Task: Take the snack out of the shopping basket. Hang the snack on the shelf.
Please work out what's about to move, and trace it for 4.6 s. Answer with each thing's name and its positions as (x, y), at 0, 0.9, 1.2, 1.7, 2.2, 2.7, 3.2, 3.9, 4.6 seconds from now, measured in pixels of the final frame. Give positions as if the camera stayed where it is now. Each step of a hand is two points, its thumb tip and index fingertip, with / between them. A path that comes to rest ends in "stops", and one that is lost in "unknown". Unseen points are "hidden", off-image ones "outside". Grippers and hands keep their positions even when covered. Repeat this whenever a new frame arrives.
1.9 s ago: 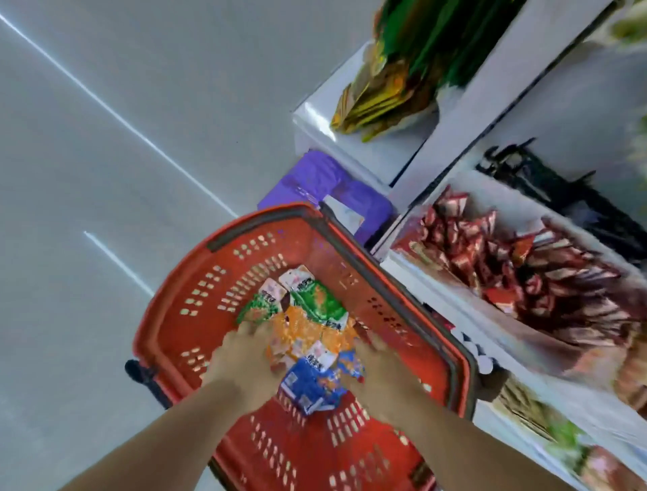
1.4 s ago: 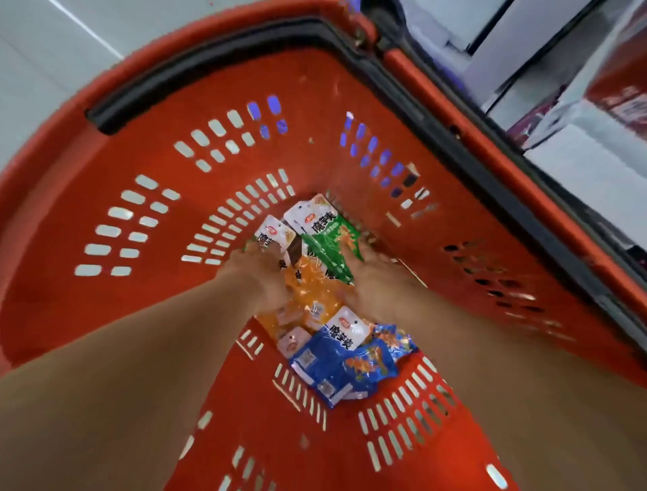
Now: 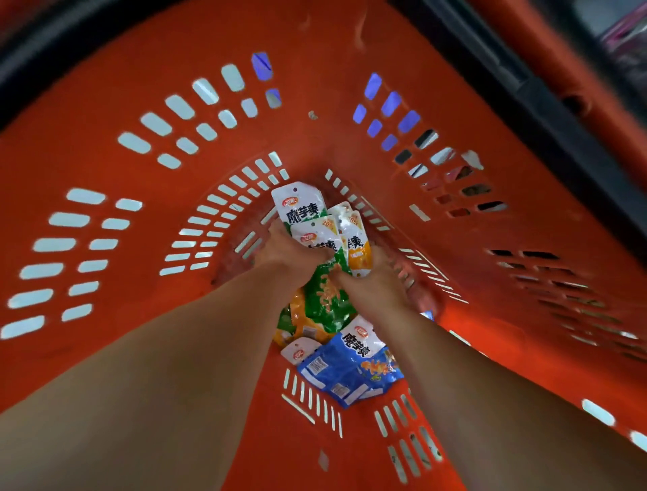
bunch of orange snack packets: (318, 294) (352, 467) outside outside outside hidden hidden hidden hidden
green konjac snack packet: (323, 278) (314, 356) (308, 369) (333, 395) (301, 383) hidden hidden hidden hidden
green konjac snack packet: (303, 218) (286, 202) (294, 193) (270, 215) (244, 219) (173, 206) hidden hidden hidden
left hand: (337, 247)/(293, 225) (335, 285)/(324, 253) (336, 272)/(321, 245) (337, 296)/(345, 269) (316, 294)/(310, 257) (336, 397)/(317, 298) unknown
right hand: (328, 267)/(354, 253) (302, 324)/(347, 245) (302, 299)/(328, 247) (338, 289)/(347, 228) (311, 301)/(315, 258) (346, 391)/(343, 284) unknown

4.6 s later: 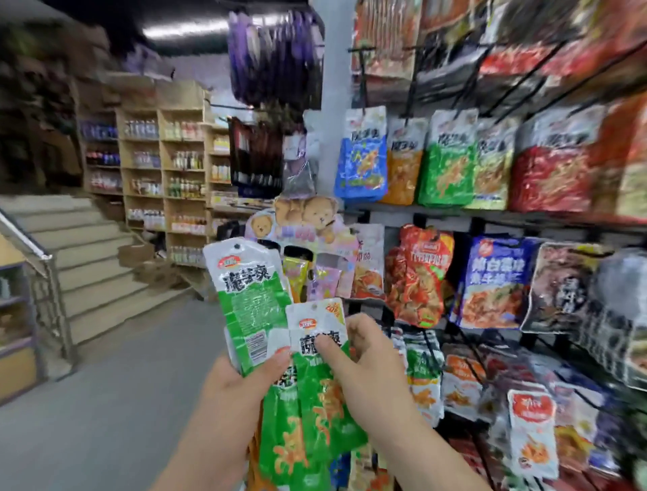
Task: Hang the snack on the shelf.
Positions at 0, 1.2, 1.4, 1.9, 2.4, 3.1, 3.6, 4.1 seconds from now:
bunch of orange snack packets: (265, 405) (370, 219) (369, 228) (359, 232) (360, 237) (360, 239) (376, 228) (393, 225)
green konjac snack packet: (326, 380) (510, 113) (510, 117) (495, 123) (475, 143) (471, 147) (515, 109) (515, 109)
green konjac snack packet: (286, 425) (381, 201) (376, 208) (378, 218) (376, 219) (378, 218) (392, 199) (420, 203)
green konjac snack packet: (253, 304) (352, 113) (349, 124) (362, 128) (362, 129) (364, 127) (350, 109) (370, 115)
left hand: (293, 356)/(290, 331) (380, 155)/(378, 135) (376, 163)/(375, 144) (380, 170)/(382, 157) (381, 171)/(382, 158) (382, 171)/(383, 158) (384, 152)/(388, 133) (411, 119)/(378, 129)
right hand: (318, 332)/(325, 334) (483, 90)/(502, 103) (483, 98)/(510, 104) (481, 85)/(482, 110) (468, 107)/(490, 127) (442, 193)/(439, 130) (415, 127)/(420, 144) (431, 146)/(452, 169)

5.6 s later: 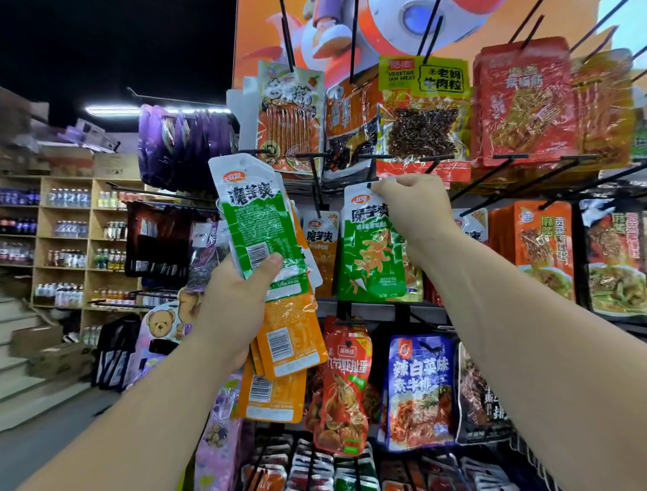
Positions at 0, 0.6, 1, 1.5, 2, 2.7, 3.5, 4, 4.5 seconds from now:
bunch of orange snack packets: (281, 324) (282, 328) (284, 328) (284, 327) (284, 325) (284, 328) (285, 329) (286, 325) outside
green konjac snack packet: (372, 243) (359, 255) (361, 255) (360, 253) (360, 253) (394, 235) (360, 255) stops
green konjac snack packet: (260, 228) (264, 229) (263, 227) (266, 225) (264, 225) (265, 227) (266, 226) (265, 224) (272, 374)
left hand: (276, 253)/(284, 244) (279, 255)/(286, 247) (280, 254)/(288, 246) (288, 244)/(284, 247) (282, 247)/(281, 246) (281, 246)/(263, 244) (286, 246)/(277, 253) (284, 241)/(282, 246) (287, 415)/(296, 405)
right hand: (376, 187)/(386, 197) (367, 233)/(389, 222) (337, 301)/(363, 279) (349, 295)/(361, 288) (347, 292)/(357, 277) (409, 246)/(410, 225) (352, 292)/(349, 263) (347, 283)/(348, 253) (241, 384)/(289, 335)

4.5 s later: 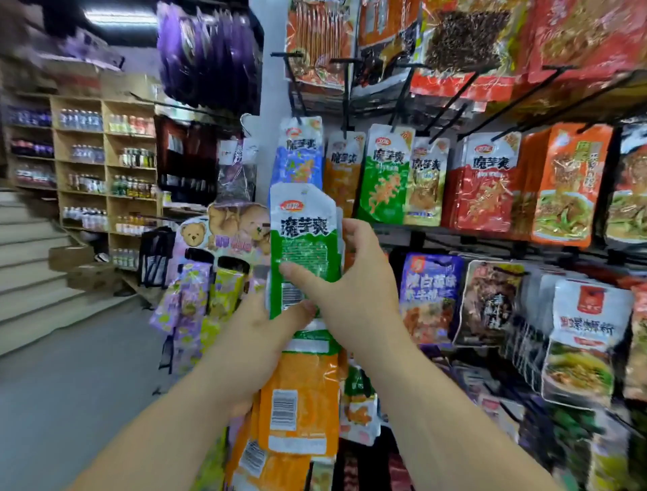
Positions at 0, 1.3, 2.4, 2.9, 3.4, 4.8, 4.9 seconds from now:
bunch of orange snack packets: (298, 385) outside outside outside (251, 452) (300, 232) (297, 232)
green konjac snack packet: (304, 265) outside outside outside (308, 404) (393, 159) (396, 159)
green konjac snack packet: hidden outside outside outside (271, 348) (316, 166) (314, 167)
left hand: (316, 299)/(322, 295) outside outside outside/(281, 458) (266, 364)/(266, 343) (305, 172)/(310, 151) (302, 174)/(308, 155)
right hand: (280, 269)/(321, 232) outside/(258, 485) outside (279, 457)/(291, 442) (297, 393)/(310, 396) (416, 94)/(437, 105) (420, 92)/(441, 105)

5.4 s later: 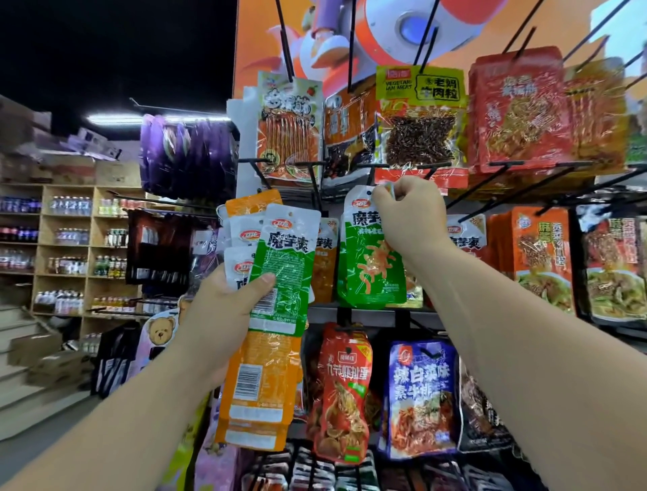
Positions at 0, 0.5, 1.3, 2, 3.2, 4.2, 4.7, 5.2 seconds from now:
bunch of orange snack packets: (261, 339) (262, 341) (263, 343) (272, 403) outside (272, 302) (268, 313) (269, 316)
green konjac snack packet: (371, 246) (358, 257) (352, 259) (362, 254) (362, 254) hidden hidden hidden
green konjac snack packet: (283, 269) (284, 267) (287, 268) (292, 317) outside (382, 246) (370, 246) (369, 247)
orange konjac snack packet: hidden hidden hidden hidden outside (281, 330) (275, 342) (277, 343)
left hand: (271, 275)/(279, 260) (272, 271)/(279, 257) (272, 274)/(279, 261) (278, 323)/(281, 298) outside (284, 262)/(274, 237) (279, 275)/(274, 254) (282, 275)/(279, 255)
right hand: (380, 186)/(391, 208) (373, 212)/(385, 220) (348, 279)/(351, 212) (318, 279)/(327, 270) outside/(348, 463) (387, 191)/(392, 213) (379, 197)/(375, 199) (374, 191)/(390, 217)

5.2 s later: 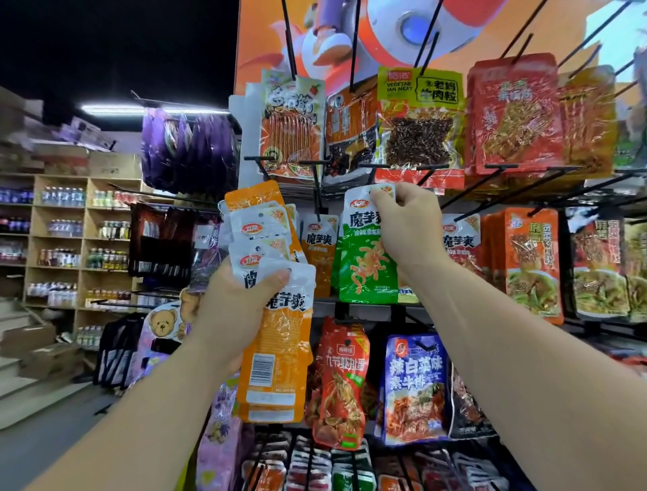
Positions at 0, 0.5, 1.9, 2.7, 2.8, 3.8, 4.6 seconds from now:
bunch of orange snack packets: (273, 309) (272, 308) (272, 306) (226, 275) (232, 280) (209, 430) (231, 431)
green konjac snack packet: (369, 244) (362, 243) (355, 255) (363, 257) stops
orange konjac snack packet: (280, 335) (280, 336) (281, 336) (263, 312) (267, 321) (259, 436) (281, 469)
left hand: (285, 271)/(283, 251) (287, 271)/(280, 250) (285, 274)/(282, 254) (232, 251)/(206, 231) (239, 262)/(212, 237) (214, 402)/(196, 366) (245, 388)/(231, 351)
right hand: (375, 190)/(389, 216) (375, 191)/(375, 208) (342, 282)/(345, 230) (257, 322)/(283, 288) (260, 333)/(282, 295) (260, 447)/(277, 435) (269, 385)/(303, 354)

